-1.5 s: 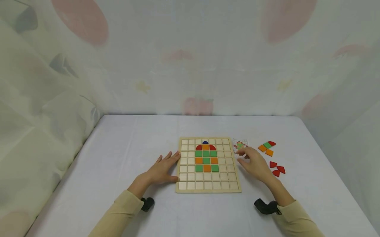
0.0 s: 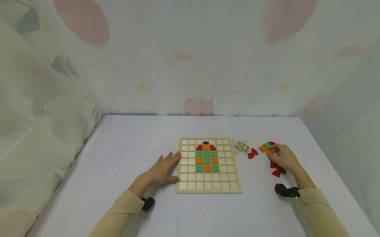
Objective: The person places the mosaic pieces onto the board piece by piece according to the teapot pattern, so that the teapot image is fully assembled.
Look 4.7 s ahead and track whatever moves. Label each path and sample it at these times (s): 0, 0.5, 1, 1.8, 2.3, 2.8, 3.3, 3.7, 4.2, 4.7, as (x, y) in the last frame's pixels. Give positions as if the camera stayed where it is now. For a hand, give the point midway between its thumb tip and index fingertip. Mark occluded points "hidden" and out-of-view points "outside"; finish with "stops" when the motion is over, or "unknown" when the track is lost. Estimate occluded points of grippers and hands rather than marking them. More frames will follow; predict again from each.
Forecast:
orange square tile: (270, 153) (270, 152) (267, 152) (244, 156) (220, 166) (205, 173) (201, 176) stops
right hand: (267, 154) (267, 154) (264, 153) (240, 159) (215, 168) (200, 175) (196, 179) stops

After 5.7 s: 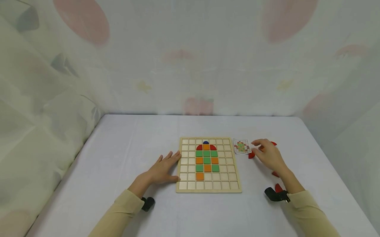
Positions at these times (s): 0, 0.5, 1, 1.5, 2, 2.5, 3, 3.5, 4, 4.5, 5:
orange square tile: hidden (263, 148) (263, 148) (263, 148) (258, 149) (246, 154) (233, 165) (223, 174) (217, 176) stops

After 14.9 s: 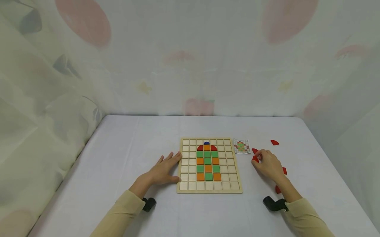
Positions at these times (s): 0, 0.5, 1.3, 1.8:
red quarter-circle tile: (256, 159) (256, 158) (238, 155) (228, 154)
right hand: (252, 160) (252, 160) (233, 156) (222, 156)

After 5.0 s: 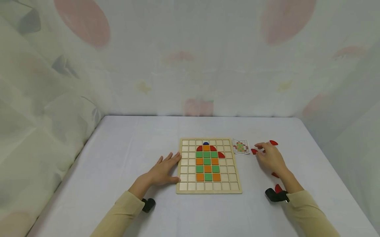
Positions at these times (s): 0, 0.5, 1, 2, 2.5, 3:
red quarter-circle tile: (254, 151) (255, 152) (256, 151) (251, 153) (240, 158) (232, 160)
right hand: (253, 150) (252, 152) (253, 152) (247, 155) (234, 160) (226, 161)

